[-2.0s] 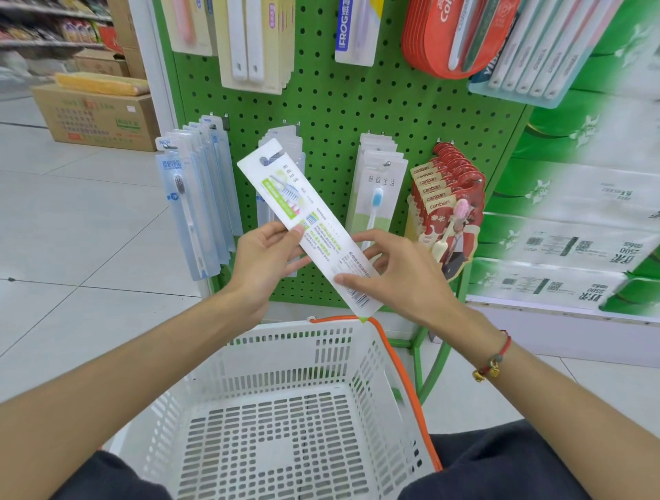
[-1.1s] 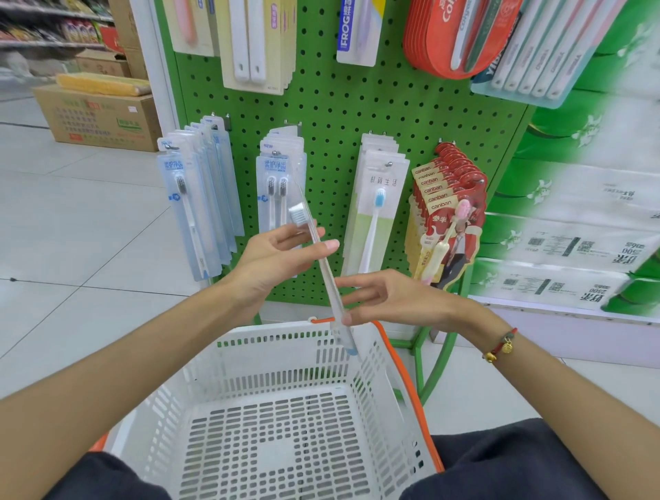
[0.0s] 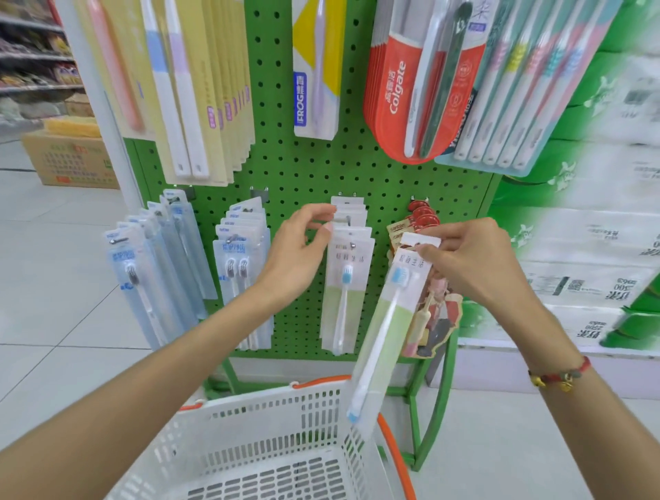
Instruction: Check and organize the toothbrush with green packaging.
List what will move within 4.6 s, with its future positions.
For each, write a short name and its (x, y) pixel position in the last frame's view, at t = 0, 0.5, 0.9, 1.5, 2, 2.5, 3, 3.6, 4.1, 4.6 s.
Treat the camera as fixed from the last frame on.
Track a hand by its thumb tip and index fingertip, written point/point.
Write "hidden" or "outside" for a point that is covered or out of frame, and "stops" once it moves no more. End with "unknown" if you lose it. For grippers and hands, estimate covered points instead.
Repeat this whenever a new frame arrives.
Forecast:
blue toothbrush in green-white pack: (388, 332) (383, 298) (393, 285) (375, 269) hidden hidden hidden hidden hidden hidden
pink toothbrush in green-white pack: hidden hidden hidden hidden hidden hidden hidden (382, 285) (389, 333) (271, 405)
left hand: (329, 223)/(338, 207) (342, 222)/(355, 220) (336, 226)/(353, 228) (335, 225)/(355, 227) (329, 212)/(338, 208) (339, 208)/(347, 210) (339, 216)/(346, 215) (328, 209)/(338, 202) (308, 294)/(317, 283) (278, 340)/(283, 330)
right hand: (420, 243)/(415, 232) (397, 220)/(386, 206) (381, 218)/(365, 205) (371, 221)/(362, 210) (358, 219)/(346, 218) (350, 217)/(352, 213) (361, 215)/(366, 215) (396, 220)/(390, 203) (390, 268)/(376, 248) (312, 305)/(305, 287)

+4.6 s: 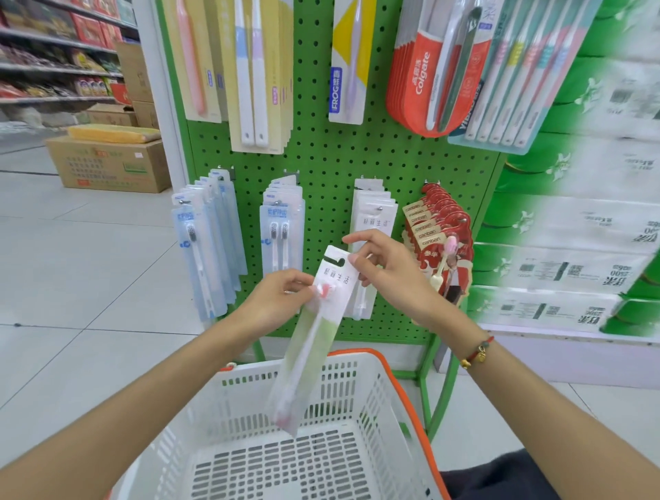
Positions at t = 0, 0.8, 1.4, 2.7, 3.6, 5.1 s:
pink toothbrush in green-white pack: (312, 338) (336, 332) (334, 303) (328, 297) (347, 323) (323, 278)
left hand: (317, 286)/(320, 282) (329, 297)/(331, 293) (317, 274)/(319, 268) (328, 284)/(334, 276) (340, 308)/(353, 304) (303, 266)/(311, 257)
right hand: (349, 253)/(342, 240) (335, 271)/(349, 246) (333, 295)/(334, 262) (325, 329)/(313, 273) (360, 264)/(362, 268) (351, 327)/(347, 314)

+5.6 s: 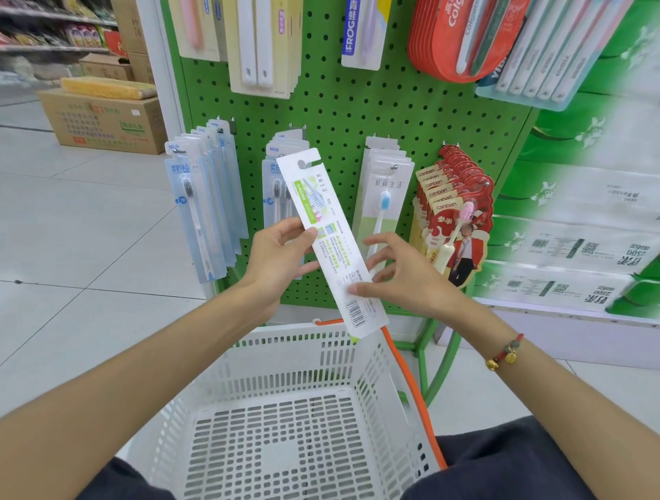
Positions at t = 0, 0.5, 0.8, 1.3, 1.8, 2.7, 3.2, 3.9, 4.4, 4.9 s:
pink toothbrush in green-white pack: (332, 244) (348, 245) (348, 269) (342, 247) (405, 226) (415, 226) (414, 219) (413, 206) hidden hidden
left hand: (315, 228)/(323, 219) (348, 237)/(338, 221) (361, 258)/(344, 232) (370, 250)/(346, 210) (429, 238)/(403, 186) (382, 146)/(386, 151) (380, 151)/(385, 158) (383, 150)/(388, 156) (375, 132)/(377, 131) (373, 139)/(384, 147)
right hand: (346, 289)/(360, 243) (341, 290)/(354, 231) (351, 315)/(341, 258) (394, 203)/(383, 194) (451, 168)/(469, 137) (427, 157)/(427, 137) (415, 164)/(407, 142) (407, 154)/(397, 135) (393, 154)/(385, 148) (384, 143)/(384, 145)

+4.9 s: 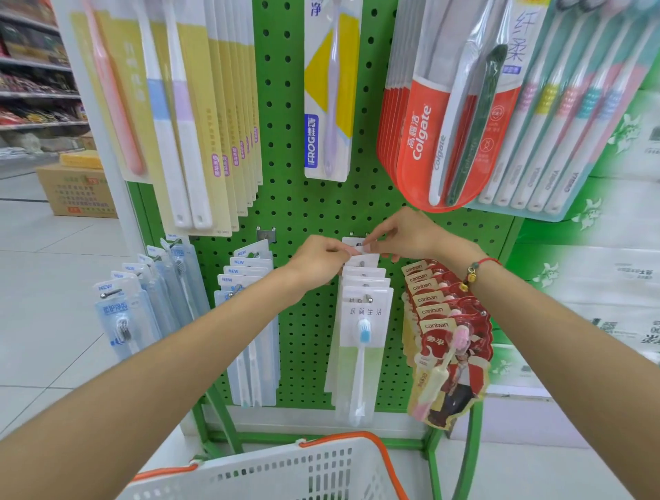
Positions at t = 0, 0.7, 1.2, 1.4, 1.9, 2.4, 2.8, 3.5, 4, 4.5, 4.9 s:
lime toothbrush in green-white pack: hidden (393, 297) (403, 327) (402, 355) (376, 476) (320, 468) (331, 467) (316, 421) (304, 401) (306, 415) (321, 427)
left hand: (347, 248)/(360, 253) (343, 253)/(359, 255) (334, 270)/(338, 250) (328, 316)/(336, 292) (327, 415)/(336, 392) (314, 408)/(326, 417) (324, 430)/(330, 423) (298, 393)/(301, 379) (279, 380)/(279, 369) (286, 381)/(286, 369) (302, 396)/(307, 382)
right hand: (361, 247)/(361, 247) (384, 251)/(385, 254) (413, 256)/(413, 263) (420, 282)/(419, 290) (385, 363)/(390, 377) (314, 399)/(337, 367) (329, 394)/(342, 364) (317, 443)/(332, 426) outside/(323, 444) (311, 442)/(315, 427) (331, 412)/(331, 409)

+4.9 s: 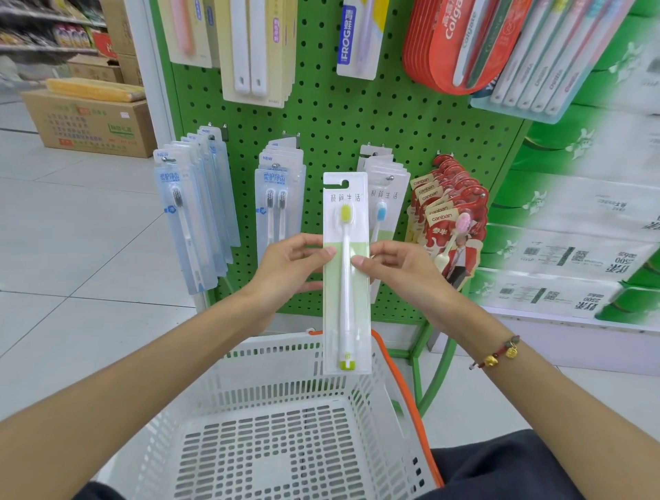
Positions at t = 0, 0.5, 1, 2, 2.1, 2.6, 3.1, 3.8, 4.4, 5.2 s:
lime toothbrush in green-white pack: (346, 273) (355, 260) (362, 260) (354, 290) (351, 290) (355, 287) (335, 255) (348, 261) (343, 276) (366, 263)
left hand: (333, 248)/(335, 243) (345, 260)/(346, 246) (364, 286)/(368, 266) (343, 266)/(352, 262) (342, 269)/(351, 266) (341, 262)/(353, 257) (315, 235)/(323, 227) (330, 244)/(334, 238) (353, 247)/(353, 239) (396, 261)/(374, 220)
right hand: (355, 261)/(354, 262) (354, 251)/(358, 250) (339, 252)/(361, 249) (371, 233)/(371, 241) (368, 235)/(367, 248) (361, 240)/(366, 259) (340, 280)/(348, 282) (329, 285)/(354, 225) (338, 309)/(332, 257) (395, 201)/(413, 172)

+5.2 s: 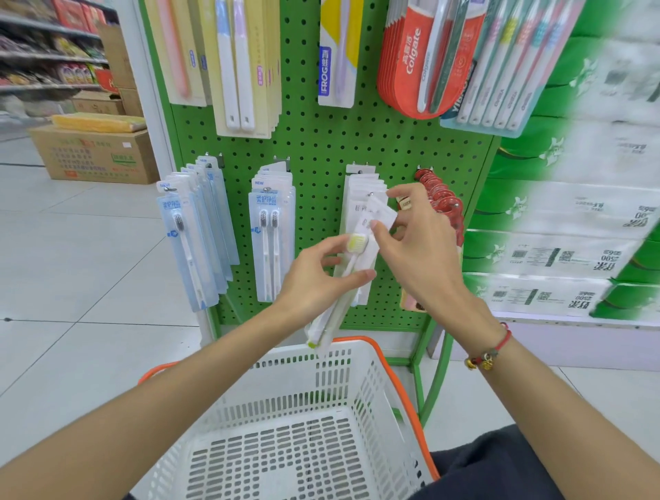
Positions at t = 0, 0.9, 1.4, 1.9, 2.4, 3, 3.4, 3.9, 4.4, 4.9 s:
lime toothbrush in green-white pack: (351, 273) (391, 247) (388, 234) (392, 217) hidden hidden hidden hidden hidden hidden
pink toothbrush in green-white pack: hidden hidden hidden hidden hidden (337, 225) (385, 213) (390, 233) (395, 269) (342, 298)
left hand: (378, 270)/(358, 234) (349, 167)/(352, 162) (361, 180)/(370, 176) (362, 180)/(369, 178) (348, 166)/(354, 160) (354, 171)/(360, 170) (354, 170)/(361, 170) (349, 175)/(346, 165) (342, 254)/(350, 249) (333, 283)/(340, 287)
right hand: (373, 216)/(387, 189) (409, 183)/(410, 171) (401, 172)/(397, 163) (381, 168)/(375, 161) (368, 174)/(361, 171) (367, 172)/(368, 175) (382, 168)/(383, 172) (402, 179)/(414, 192) (399, 211)/(412, 223) (355, 223)/(357, 235)

